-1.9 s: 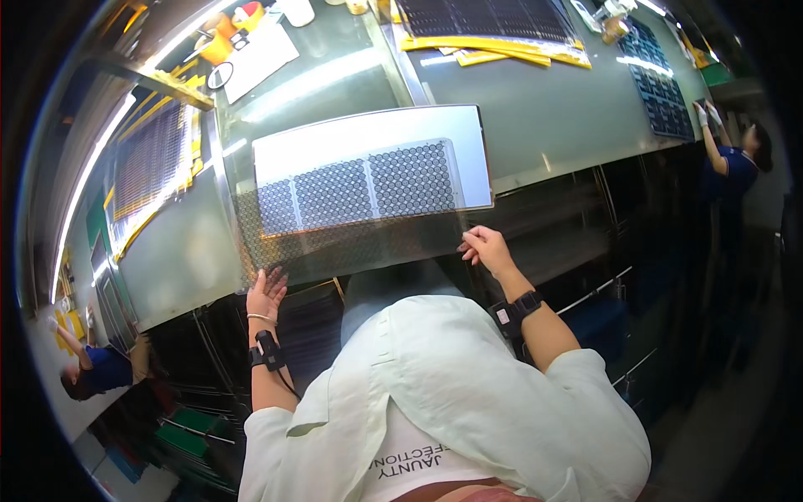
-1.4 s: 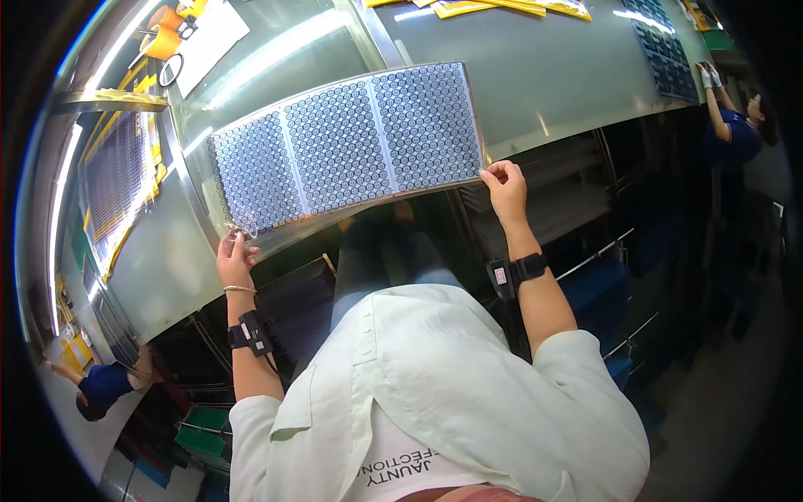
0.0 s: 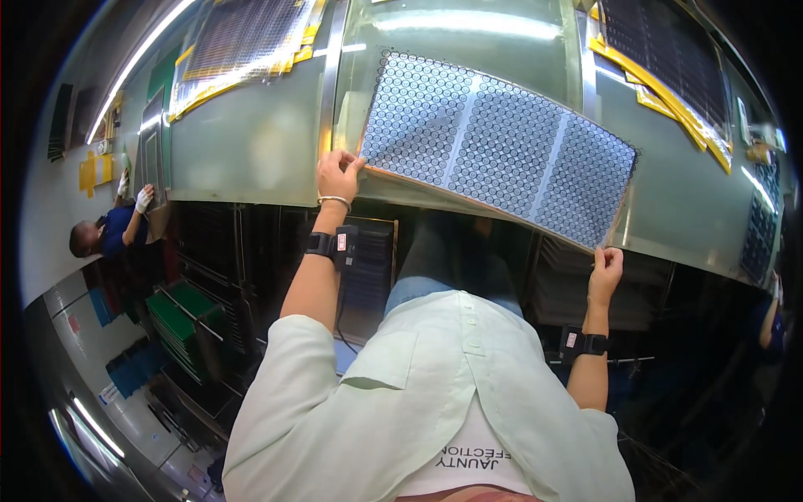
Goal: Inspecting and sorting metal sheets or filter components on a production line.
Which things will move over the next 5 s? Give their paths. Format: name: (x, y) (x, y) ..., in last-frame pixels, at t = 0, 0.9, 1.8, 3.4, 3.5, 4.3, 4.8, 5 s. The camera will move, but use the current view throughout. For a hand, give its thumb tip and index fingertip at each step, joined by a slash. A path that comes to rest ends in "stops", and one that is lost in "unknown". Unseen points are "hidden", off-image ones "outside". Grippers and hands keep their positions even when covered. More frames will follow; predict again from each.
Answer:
left hand: (362, 162)/(351, 163) (374, 146)/(376, 124) (451, 184)/(439, 182) (306, 195)/(280, 181) (306, 193)/(281, 179) (359, 402)/(352, 407) (350, 450)/(353, 450) (349, 443)/(353, 443)

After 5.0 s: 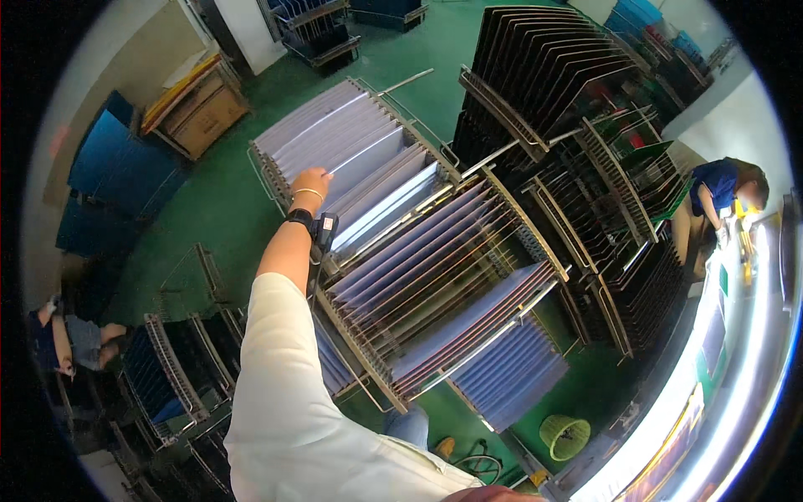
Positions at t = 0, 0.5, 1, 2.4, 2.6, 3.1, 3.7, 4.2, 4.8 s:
small pale blue panel: hidden hidden hidden (642, 501) (642, 501) (636, 480) (645, 493) (626, 471) (607, 439)
transparent film with stripe pattern: hidden hidden hidden (642, 501) (642, 501) (640, 484) (651, 500) (640, 485) hidden
small pale blue panel: (365, 158) (356, 133) (624, 220) outside stops
left hand: (330, 175)/(325, 177) (309, 135)/(305, 139) (576, 138)/(552, 141) (593, 464)/(610, 456) (576, 475)/(593, 467) (583, 461)/(576, 460) (632, 446)/(622, 463) (616, 439)/(608, 455) (601, 427)/(596, 424)
right hand: (450, 445)/(457, 436) (441, 454)/(439, 449) (572, 407)/(593, 379) outside outside (582, 499)/(586, 501) (591, 496)/(607, 491) (573, 484)/(584, 482) outside

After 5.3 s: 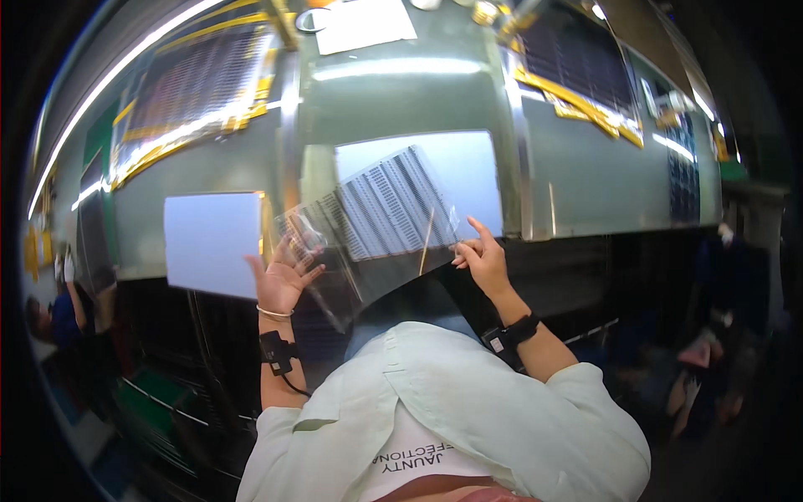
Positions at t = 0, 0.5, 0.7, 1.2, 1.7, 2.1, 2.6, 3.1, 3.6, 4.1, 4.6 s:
small pale blue panel: (216, 241) (216, 241) (216, 241) (216, 241) (216, 241) (216, 241) (216, 241) (213, 246) (210, 251) (208, 256) (224, 235)
transparent film with stripe pattern: (370, 226) (430, 191) (428, 191) (424, 192) (419, 193) (420, 193) (422, 192) (422, 192) (413, 189) hidden hidden
small pale blue panel: (420, 191) (420, 191) (420, 191) (420, 191) (420, 191) (420, 191) (420, 191) (420, 191) (415, 189) (406, 197) (395, 206)
left hand: (251, 249)/(295, 232) (340, 176)/(344, 175) (337, 180)/(340, 179) (341, 177)/(344, 176) (342, 169)/(322, 153) (343, 168)/(335, 146) (350, 171)/(337, 147) (340, 159)/(322, 140) (334, 250)/(331, 261) (217, 236)/(243, 230) (246, 279)/(261, 279)
right hand: (463, 246)/(466, 224) (501, 235)/(506, 239) (497, 235)/(504, 240) (498, 236)/(505, 243) (500, 238)/(508, 244) (500, 238)/(508, 244) (483, 164)/(491, 138) (474, 227)/(486, 189) (467, 243)/(468, 209) (488, 193)/(489, 189) (492, 134)/(502, 134)

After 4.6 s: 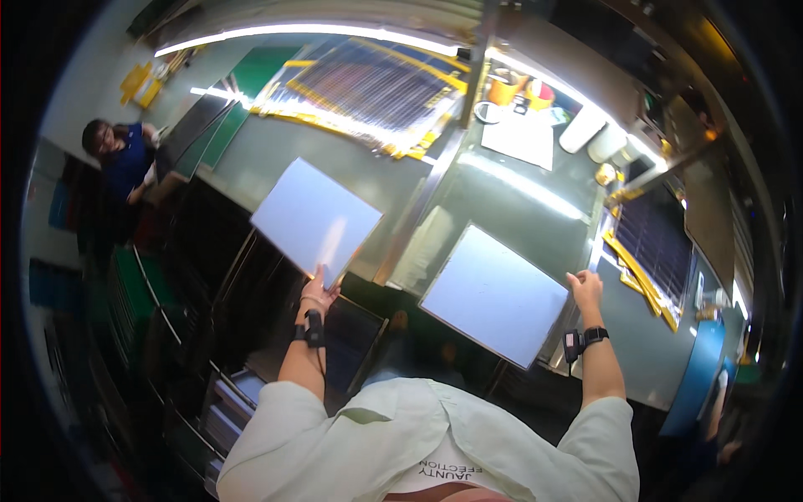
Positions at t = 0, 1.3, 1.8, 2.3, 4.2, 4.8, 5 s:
small pale blue panel: (316, 221) (345, 241) (190, 495) (229, 495) (228, 486) hidden hidden
transparent film with stripe pattern: hidden (309, 242) (244, 245) (298, 296) (297, 306) (329, 303) (340, 327)
left hand: (317, 265)/(327, 274) (328, 277)/(332, 274) outside outside outside (236, 406)/(267, 394) (256, 379)/(297, 362)
right hand: (567, 276)/(574, 279) (342, 254)/(348, 266) (295, 238)/(301, 237) (305, 246)/(304, 236) (292, 270)/(305, 259) (361, 271)/(355, 249) (449, 350)/(440, 322)

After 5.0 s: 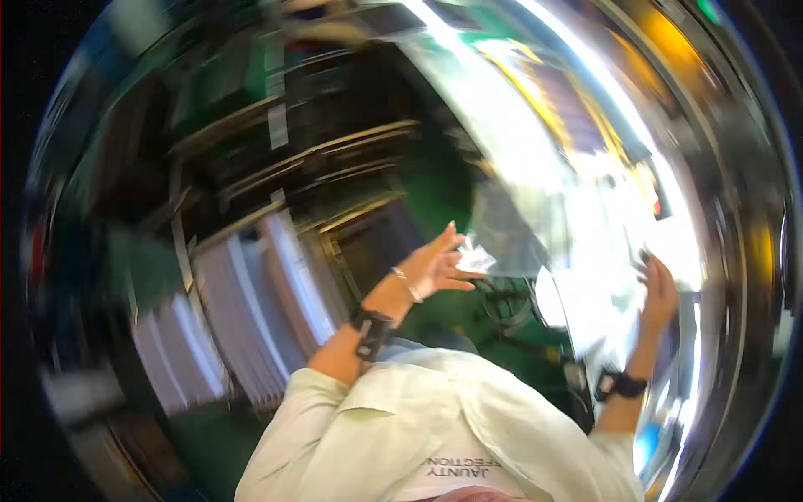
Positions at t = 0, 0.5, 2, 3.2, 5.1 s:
transparent film with stripe pattern: (552, 232) (590, 294) (582, 297) (580, 294) (586, 296)
left hand: (447, 226)/(471, 241) (548, 266)/(547, 261) (543, 256)/(541, 255) (537, 258)/(536, 255) (577, 252)/(583, 226)
right hand: (651, 269)/(652, 253) (582, 355)/(581, 354) (568, 360)/(565, 364) unknown

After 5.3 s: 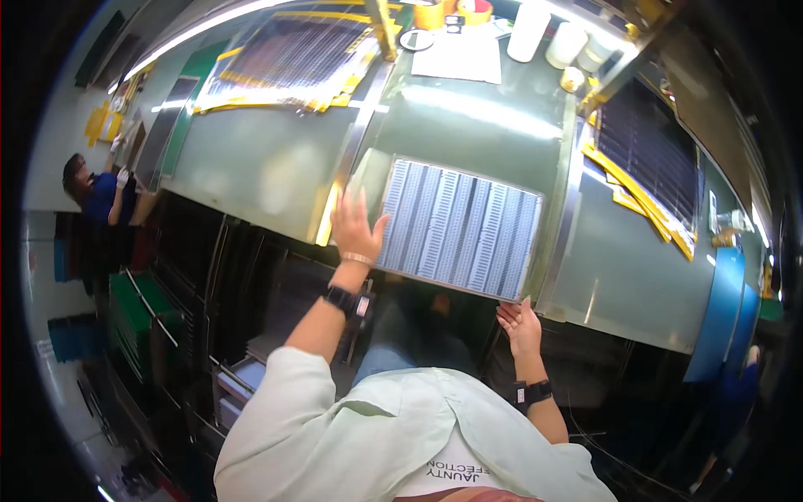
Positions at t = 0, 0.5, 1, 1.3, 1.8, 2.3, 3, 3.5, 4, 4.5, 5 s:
small pale blue panel: (459, 228) (440, 240) outside outside hidden hidden hidden hidden hidden hidden hidden
transparent film with stripe pattern: (459, 228) (437, 239) outside outside hidden hidden hidden hidden hidden hidden hidden
large panel with finely patterned film: hidden hidden hidden outside outside (240, 76) (309, 137) stops
large plain pale blue panel: hidden hidden hidden hidden hidden hidden (304, 311) (298, 314) (220, 360) (226, 250) (327, 186)
left hand: (387, 217)/(361, 197) (359, 266)/(363, 279) (264, 204)/(274, 195) (308, 242)/(285, 214) (309, 243)/(287, 217) (315, 300)/(294, 292) (322, 318)/(325, 320) (303, 323)/(308, 325) (235, 425)/(243, 439) (203, 331)/(215, 322) (232, 223)/(256, 213)
right hand: (530, 301)/(512, 304) (509, 301)/(501, 301) outside outside (252, 4)/outside (247, 99)/(213, 125) (348, 245)/(329, 246) (413, 307)/(411, 302) (302, 338)/(298, 340) (317, 296)/(313, 291) (491, 254)/(479, 236)

